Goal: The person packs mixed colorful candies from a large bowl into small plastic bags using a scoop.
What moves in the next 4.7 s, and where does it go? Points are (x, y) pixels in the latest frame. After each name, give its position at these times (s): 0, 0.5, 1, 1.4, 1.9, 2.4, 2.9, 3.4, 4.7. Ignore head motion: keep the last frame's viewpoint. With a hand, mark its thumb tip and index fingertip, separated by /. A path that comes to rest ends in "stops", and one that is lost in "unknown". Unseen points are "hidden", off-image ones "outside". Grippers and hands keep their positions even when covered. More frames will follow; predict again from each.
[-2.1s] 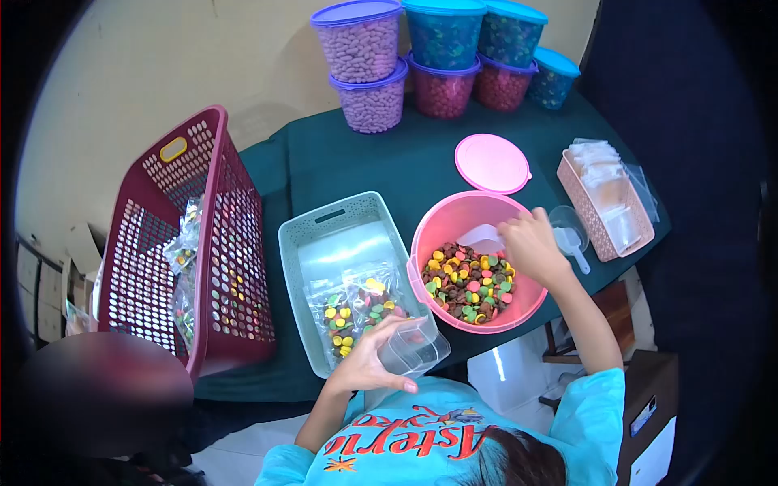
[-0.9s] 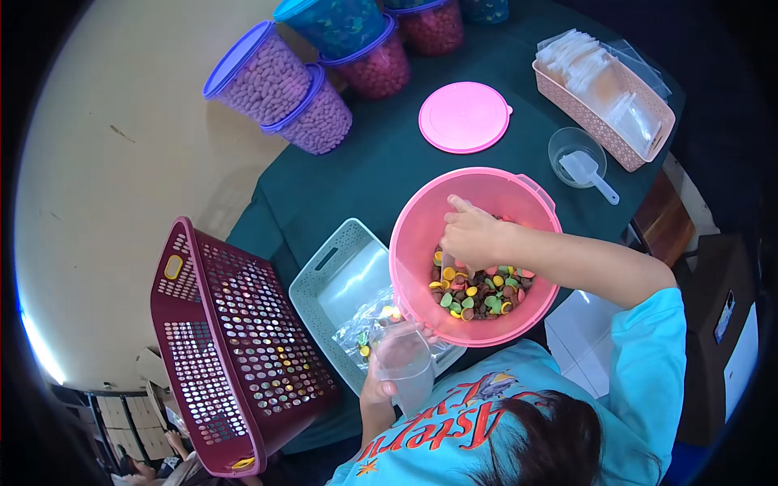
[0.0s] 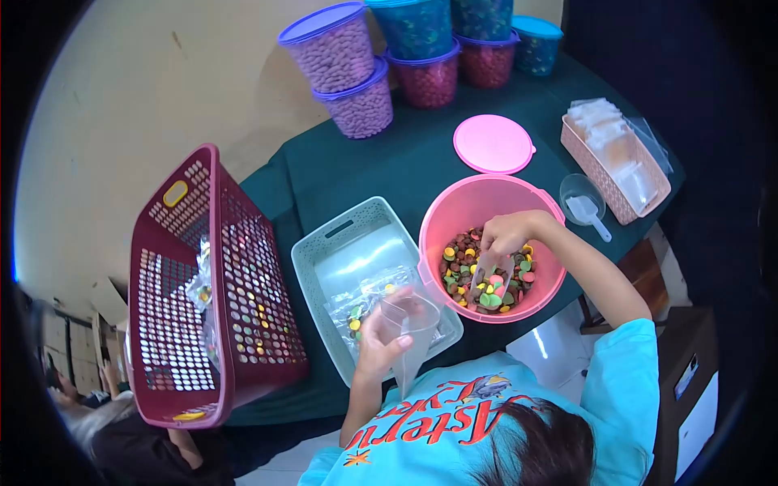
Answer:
translucent pinkish candy scoop: (492, 264) (487, 239) (429, 287) (494, 224) (489, 245) (485, 244) (482, 255) (472, 263) (471, 269)
clear zip bag: (408, 337) (425, 319) (415, 341) (399, 344) (410, 335) (410, 333) (410, 329) (410, 332) (428, 319)
left hand: (410, 340)/(406, 289) (451, 344)/(414, 286) (444, 346)/(405, 294) (409, 352)/(389, 302) (365, 303)/(424, 276) (364, 299)/(422, 280) (363, 301)/(420, 279) (366, 304)/(418, 280) (454, 341)/(416, 278)
right hand: (501, 259)/(499, 262) (495, 227)/(499, 233) (444, 296)/(448, 269) (508, 217)/(503, 210) (489, 235)/(485, 230) (489, 235)/(482, 230) (488, 249)/(483, 243) (482, 255)/(479, 250) (480, 249)/(489, 244)

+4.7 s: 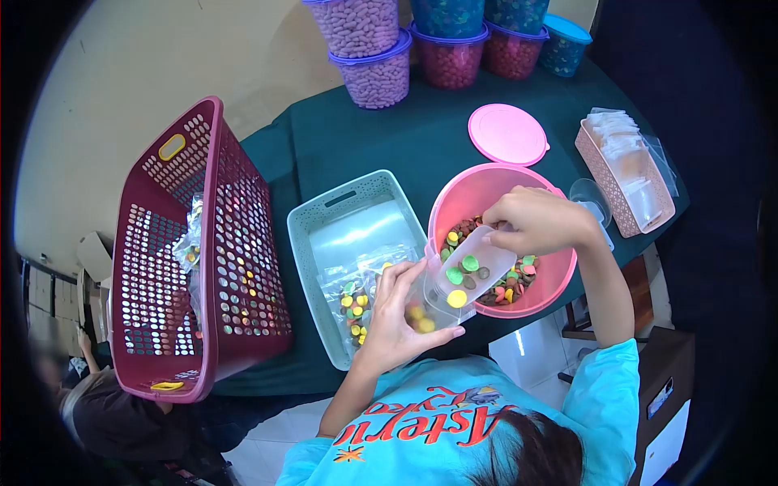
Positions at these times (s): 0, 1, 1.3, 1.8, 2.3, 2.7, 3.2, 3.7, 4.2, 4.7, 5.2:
translucent pinkish candy scoop: (478, 259) (514, 247) stops
clear zip bag: (433, 306) (363, 295) (385, 312) (396, 348) (402, 353) (391, 329) (387, 312) (391, 346) (408, 363) (400, 352) (386, 383)
left hand: (456, 333)/(426, 262) (299, 268)/(342, 242) (332, 295)/(359, 282) (351, 338)/(355, 341) (370, 342)/(372, 334) (364, 316)/(365, 321) (374, 295)/(372, 295) (383, 335)/(382, 328) (402, 358)/(402, 348) (374, 361)/(368, 352) (347, 387)/(344, 384)
right hand: (496, 241)/(505, 237) (454, 335)/(452, 307) (416, 326)/(420, 284) (412, 335)/(400, 329) (416, 323)/(407, 321) (392, 312)/(394, 314) (381, 289)/(383, 289) (389, 333)/(392, 324) (404, 350)/(396, 341) (414, 343)/(411, 337) (420, 371)/(423, 367)

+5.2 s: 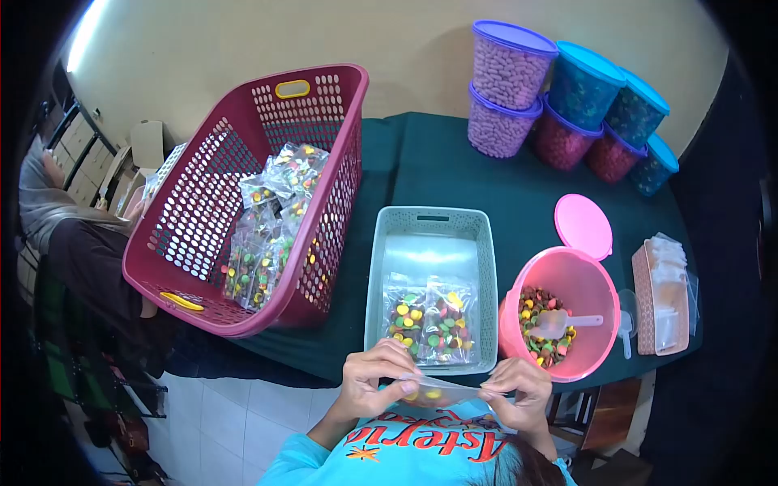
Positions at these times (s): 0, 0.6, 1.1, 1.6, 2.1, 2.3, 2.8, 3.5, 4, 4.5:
clear zip bag: (438, 394) (438, 335) (396, 316) (405, 319) stops
clear zip bag: hidden hidden hidden hidden hidden hidden hidden (666, 332) (685, 321) (688, 294)
left hand: (415, 384)/(415, 381) (420, 333)/(422, 316) (393, 318)/(375, 288) (422, 353)/(397, 309) (435, 379)/(420, 328) (443, 383)/(455, 346) (688, 359)/(693, 348) (661, 324)/(660, 315) (688, 315)/(684, 310) (689, 308)/(680, 306)
right hand: (480, 391)/(486, 388) (461, 362)/(462, 349) (464, 343)/(469, 325) (451, 364)/(459, 336) (449, 386)/(459, 354) (471, 429)/(462, 395) (673, 339)/(674, 334) (657, 342)/(661, 339) (663, 338)/(672, 337) (667, 353)/(674, 328)

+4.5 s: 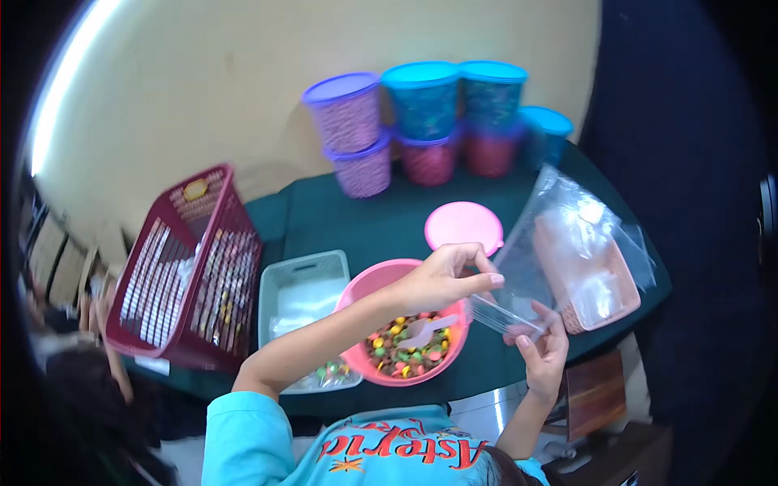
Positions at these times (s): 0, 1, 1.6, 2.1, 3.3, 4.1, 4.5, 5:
clear zip bag: (535, 261) (278, 354) (289, 348) (303, 350) (303, 354) (307, 337) (303, 367) (306, 371)
left hand: (500, 281)/(491, 282) (295, 380)/(289, 379) (299, 394)/(265, 320) (312, 388)/(304, 318) (256, 352)/(263, 348) (288, 350)/(260, 304) (306, 397)/(297, 333) (308, 392)/(309, 348)
right hand: (515, 338)/(526, 306) (316, 373)/(313, 361) (324, 355)/(322, 346) (321, 365)/(321, 352) (321, 365)/(319, 358) (323, 347)/(324, 344) (287, 373)/(292, 369) (302, 386)/(306, 374)

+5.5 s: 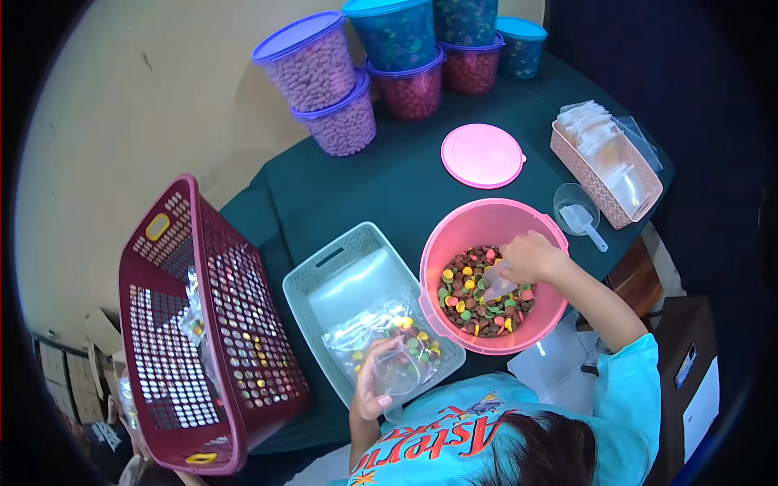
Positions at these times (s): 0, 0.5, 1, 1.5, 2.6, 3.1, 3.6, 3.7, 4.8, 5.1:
translucent pinkish candy scoop: (502, 277) (493, 271) (490, 253) (468, 252) (469, 294) (495, 303) (493, 275) (493, 271) (502, 252) (507, 269)
clear zip bag: (397, 375) (396, 350) (412, 332) (436, 362) (434, 366) (436, 367) (430, 362) (428, 361) (444, 362) (453, 360)
left hand: (387, 399)/(397, 341) (385, 380)/(400, 319) (407, 366)/(419, 300) (436, 399)/(439, 323) (454, 384)/(442, 323) (457, 389)/(442, 325) (456, 385)/(411, 318) (458, 382)/(412, 315) (468, 393)/(425, 320) (469, 392)/(437, 316)
right hand: (506, 273)/(512, 262) (509, 273)/(509, 261) (517, 263)/(506, 244) (489, 256)/(474, 243) (485, 284)/(475, 280) (501, 291)/(496, 290) (502, 258)/(506, 259) (502, 255)/(506, 255) (512, 251)/(510, 243) (510, 264)/(506, 259)

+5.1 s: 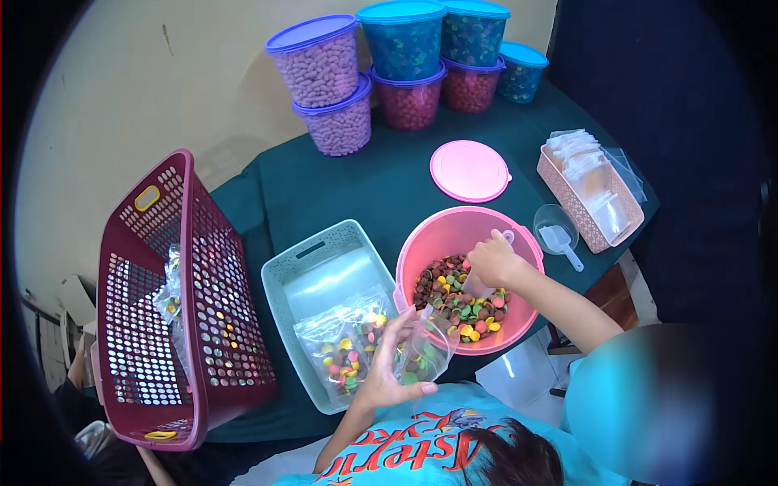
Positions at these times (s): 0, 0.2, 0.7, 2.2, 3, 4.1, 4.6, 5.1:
translucent pinkish candy scoop: (483, 277) (483, 302) (457, 293) (462, 279) (415, 314) stops
clear zip bag: (423, 354) (420, 353) (410, 354) (367, 361) (388, 356) (381, 395) (383, 407) (379, 412)
left hand: (437, 386)/(410, 310) (435, 388)/(410, 308) (426, 392)/(402, 317) (389, 382)/(349, 319) (365, 343)/(351, 314) (359, 362)/(359, 358) (369, 377)/(372, 375) (351, 386)/(353, 380)
right hand: (486, 272)/(482, 267) (493, 290)/(486, 288) (470, 282)/(470, 278) (485, 267)/(479, 260) (415, 316)/(411, 315) (383, 352)/(382, 352) (378, 373)/(380, 373) (377, 381)/(386, 377)

